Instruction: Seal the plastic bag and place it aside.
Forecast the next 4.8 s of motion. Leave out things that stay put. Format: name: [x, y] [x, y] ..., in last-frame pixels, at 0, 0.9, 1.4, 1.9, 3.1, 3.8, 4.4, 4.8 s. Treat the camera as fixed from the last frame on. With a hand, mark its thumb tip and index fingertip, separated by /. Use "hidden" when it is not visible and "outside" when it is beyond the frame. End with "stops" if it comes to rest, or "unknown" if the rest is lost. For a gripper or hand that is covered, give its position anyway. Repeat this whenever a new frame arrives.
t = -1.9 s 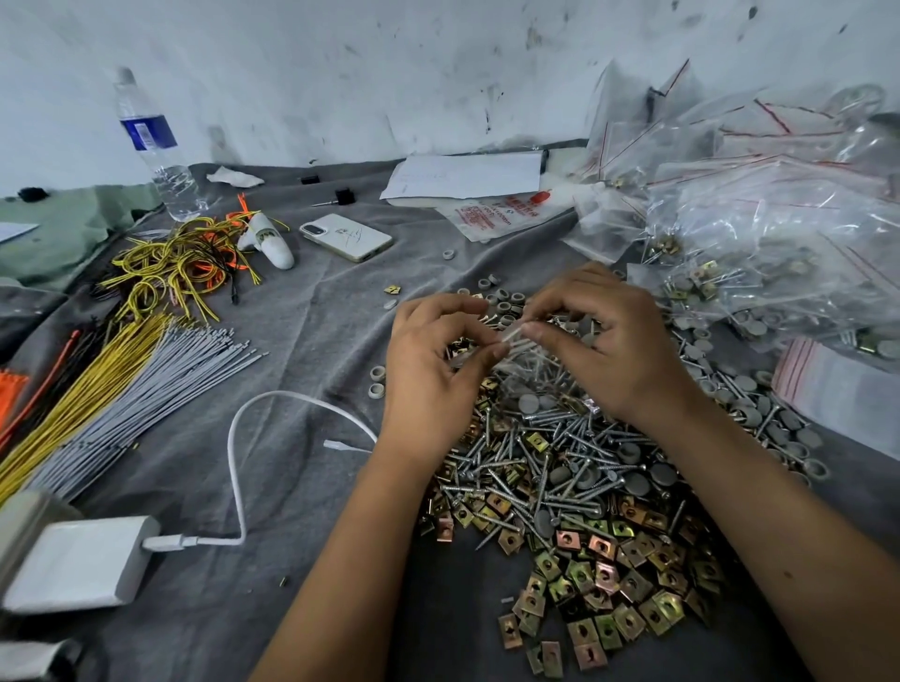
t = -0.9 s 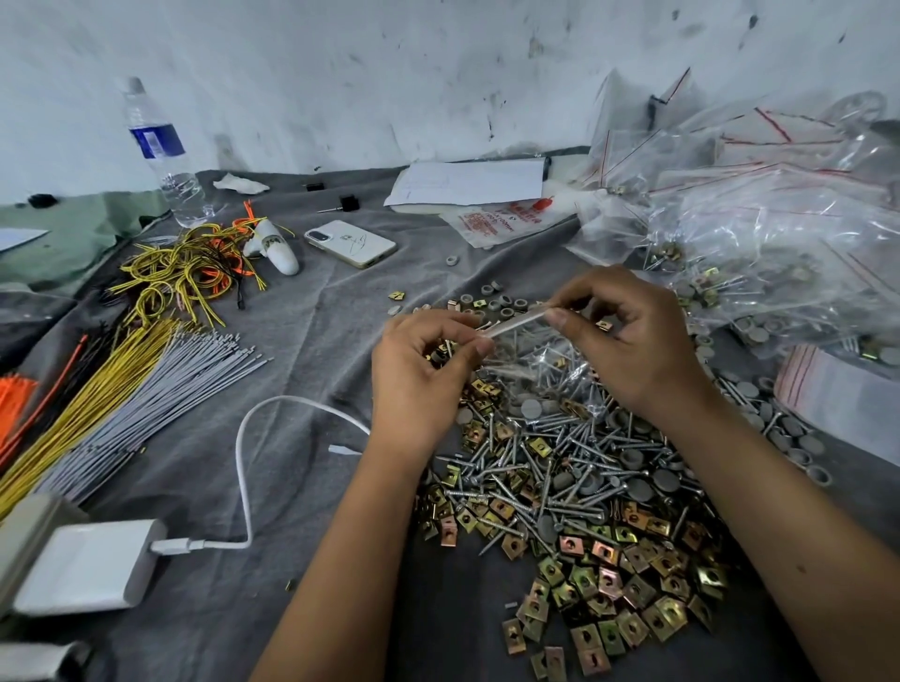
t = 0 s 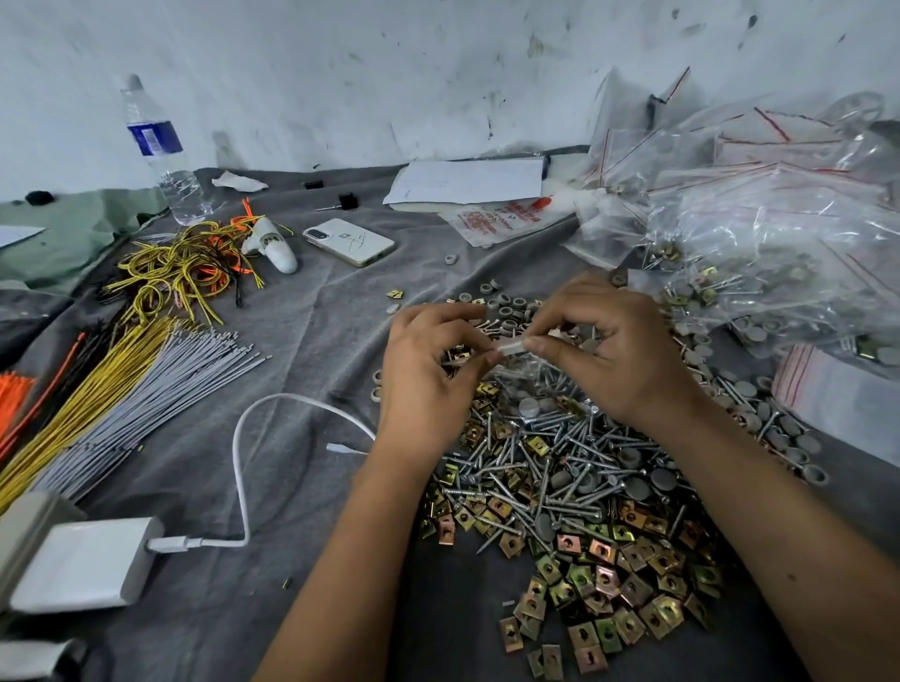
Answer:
clear zip bag filled with hardware: [526, 374] [528, 339] [537, 322] [701, 222] [716, 240] stops
clear zip bag with red seal line: hidden hidden hidden hidden [857, 403] [859, 401] outside outside
left hand: [497, 350]/[492, 346] [508, 361]/[512, 364] [507, 328]/[499, 357] [685, 208]/[680, 220] [769, 359]/[762, 362] [761, 347]/[772, 350] outside outside
right hand: [528, 344]/[528, 335] [573, 278]/[581, 274] [608, 257]/[591, 282] [809, 153]/[781, 186] [814, 414]/[878, 413] [864, 368]/[860, 391] outside outside

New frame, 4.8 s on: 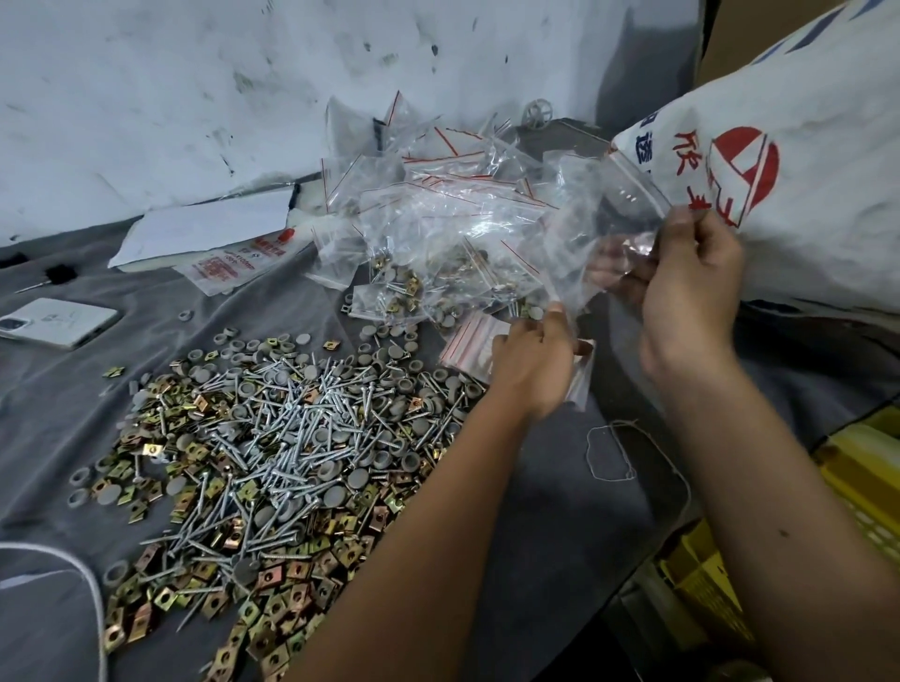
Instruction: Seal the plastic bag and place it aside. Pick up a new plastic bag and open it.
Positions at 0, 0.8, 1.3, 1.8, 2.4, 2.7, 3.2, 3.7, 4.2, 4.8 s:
clear zip bag with red seal line: [602, 232] [255, 307] [190, 365] [212, 374] [211, 369] [234, 373] [219, 368] [225, 349] [186, 375] [6, 364]
left hand: [547, 300]/[583, 347] [222, 344]/[233, 353] [237, 372]/[242, 384] [255, 405]/[256, 400] [226, 373]/[252, 387] [239, 376]/[249, 387] [221, 389]/[219, 407] [203, 394]/[188, 400] [178, 421]/[183, 415] [62, 398]/[71, 370]
right hand: [681, 214]/[648, 226] [331, 320]/[334, 329] [253, 385]/[233, 360] [253, 367]/[249, 370] [232, 388]/[245, 387] [247, 362]/[246, 375] [285, 351]/[296, 357] [290, 345]/[295, 342] [285, 421]/[289, 402] [258, 449]/[289, 422]

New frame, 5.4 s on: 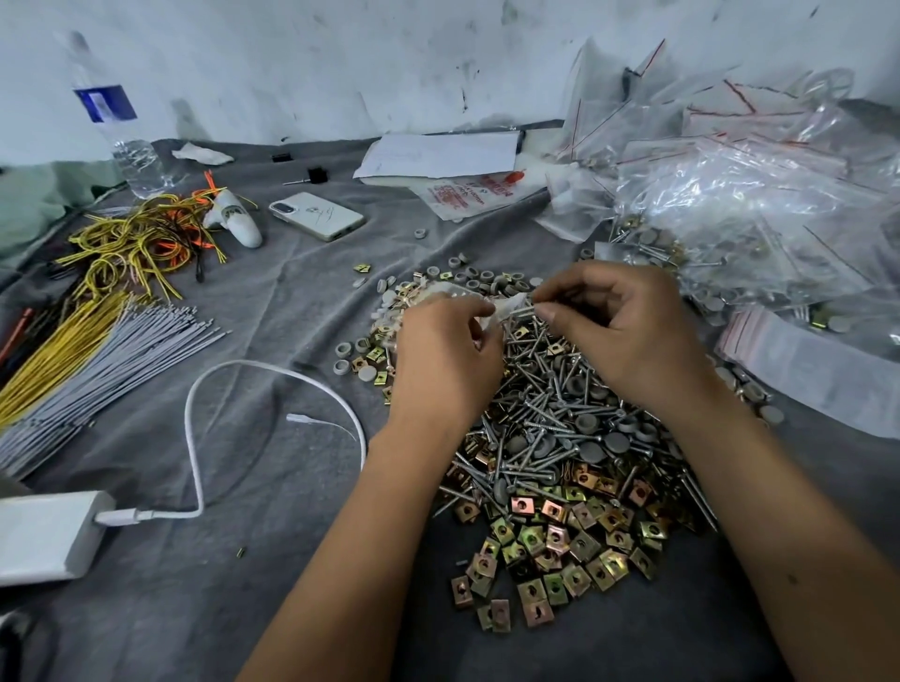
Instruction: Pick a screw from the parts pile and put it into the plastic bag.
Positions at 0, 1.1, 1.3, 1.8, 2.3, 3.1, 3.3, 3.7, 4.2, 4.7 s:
clear zip bag with red seal line: [481, 305] [504, 325] [500, 322] [492, 329] [498, 332] [493, 323] [486, 321] stops
silver screw: hidden hidden [519, 313] [501, 323] [504, 314] hidden hidden hidden hidden hidden
left hand: [492, 320]/[493, 314] [489, 295]/[482, 319] [482, 294]/[475, 319] [476, 290]/[482, 322] [469, 280]/[468, 309] [462, 291]/[455, 325] [453, 292]/[451, 323] [449, 291]/[444, 323] stops
right hand: [536, 312]/[533, 294] [517, 317]/[531, 305] [529, 306]/[535, 289] [515, 319]/[505, 298] [520, 314]/[514, 292] [512, 372]/[545, 356] [511, 384]/[533, 370] [539, 326]/[544, 327] [512, 378]/[525, 361] [510, 372]/[515, 345]

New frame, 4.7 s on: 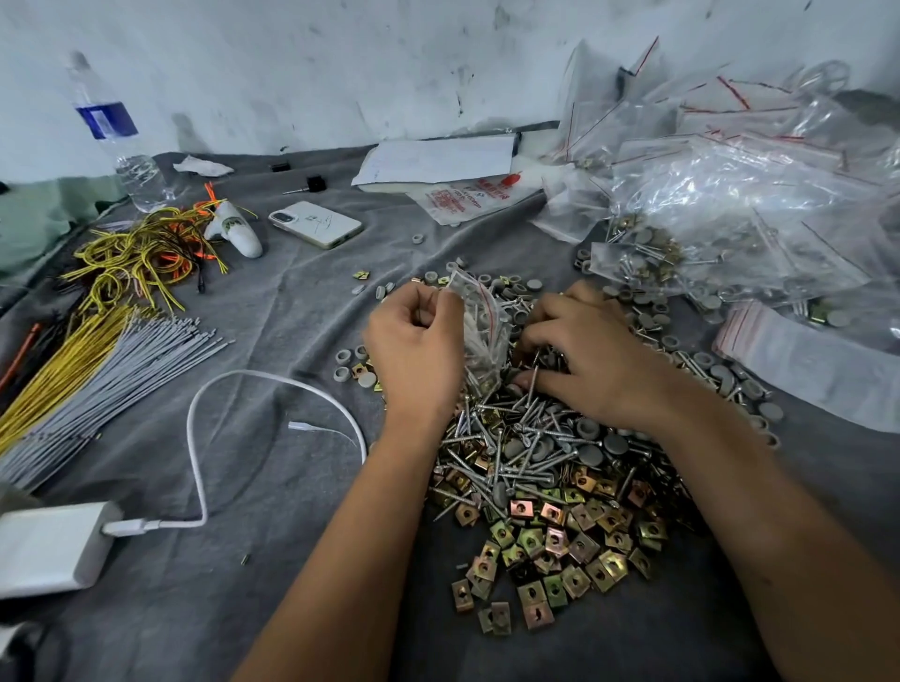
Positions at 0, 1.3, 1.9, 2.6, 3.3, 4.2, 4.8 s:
clear zip bag with red seal line: [481, 326] [481, 322] [508, 329] [481, 324] [498, 328] [462, 316] [496, 325]
silver screw: [532, 384] [529, 319] [513, 294] hidden hidden hidden hidden
silver screw: hidden hidden hidden hidden hidden [512, 350] [519, 309]
left hand: [445, 299]/[438, 333] [448, 300]/[447, 330] [483, 290]/[482, 323] [452, 283]/[445, 328] [476, 284]/[473, 319] [428, 280]/[426, 314] [478, 286]/[469, 326]
right hand: [508, 375]/[513, 348] [527, 323]/[532, 318] [520, 301]/[520, 292] [510, 373]/[529, 361] [517, 299]/[511, 279] [505, 346]/[511, 340] [519, 312]/[523, 298]

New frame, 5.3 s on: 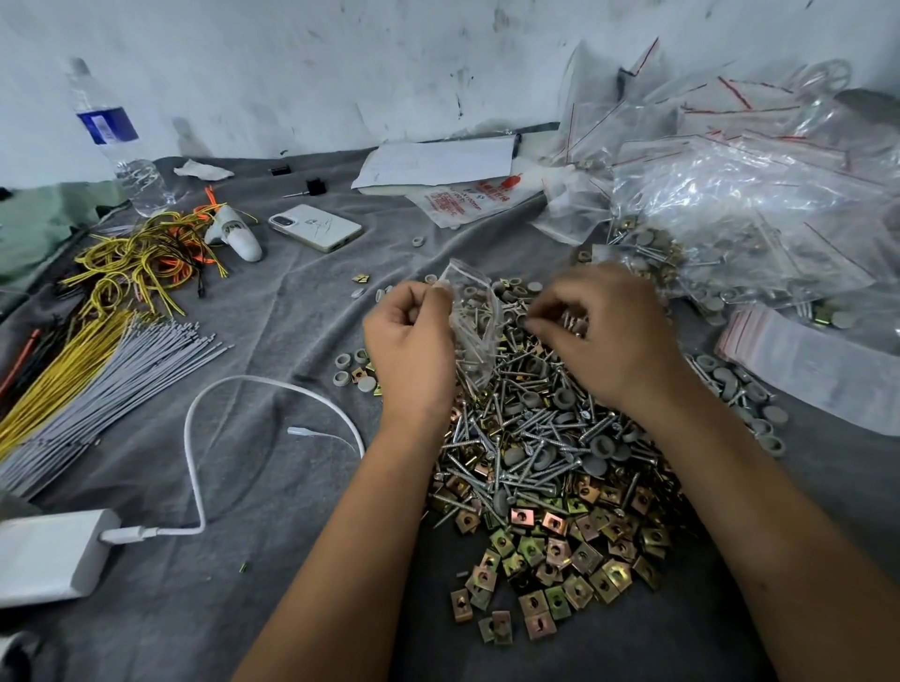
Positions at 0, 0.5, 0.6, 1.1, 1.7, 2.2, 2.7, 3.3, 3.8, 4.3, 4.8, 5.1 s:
clear zip bag with red seal line: [474, 323] [466, 320] [466, 321] [471, 324] [475, 325] [498, 333] [490, 332] [486, 330] [468, 320] [452, 323] [462, 320] [481, 331]
left hand: [444, 289]/[447, 326] [432, 289]/[429, 322] [433, 288]/[431, 320] [441, 286]/[445, 320] [445, 288]/[446, 329] [477, 291]/[470, 332] [465, 291]/[460, 327] [459, 290]/[452, 330] [436, 286]/[436, 318] [420, 287]/[416, 323] [430, 290]/[431, 323] [461, 290]/[459, 328]
right hand: [526, 324]/[529, 312] [516, 365]/[537, 362] [514, 357]/[534, 353] [515, 361]/[523, 346] [531, 318]/[529, 311] [524, 310]/[528, 290] [519, 346]/[537, 334] [537, 314]/[547, 308] [524, 339]/[541, 310] [489, 346]/[493, 314] [516, 306]/[517, 293] [496, 307]/[497, 290]

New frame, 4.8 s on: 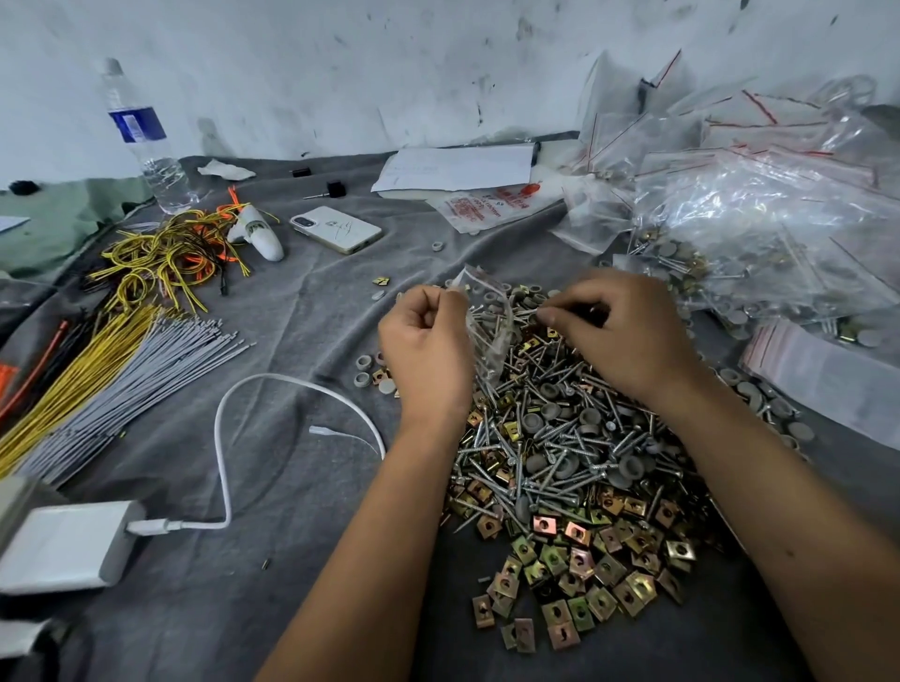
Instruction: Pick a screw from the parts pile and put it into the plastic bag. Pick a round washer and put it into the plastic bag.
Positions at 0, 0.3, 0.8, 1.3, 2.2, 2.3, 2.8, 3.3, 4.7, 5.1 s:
clear zip bag with red seal line: [487, 326] [505, 338] [504, 345] [498, 346] [520, 330] [522, 328] [518, 315] [445, 294] [444, 307] [468, 323]
gray round washer: hidden hidden hidden hidden hidden hidden hidden hidden [520, 337] [538, 309]
left hand: [456, 296]/[457, 328] [487, 296]/[483, 334] [434, 289]/[452, 312] [397, 320]/[415, 328] [533, 375]/[507, 317] [534, 377]/[510, 336] [524, 372]/[498, 334] [479, 330]/[453, 289] [471, 304]/[467, 300] [498, 324]/[493, 322]
right hand: [540, 314]/[541, 301] [521, 314]/[523, 298] [534, 325]/[532, 318] [547, 322]/[541, 314] [548, 313]/[540, 278] [546, 310]/[543, 273] [571, 289]/[566, 264] [532, 361]/[527, 344] [515, 331]/[512, 315] [543, 317]/[531, 295]

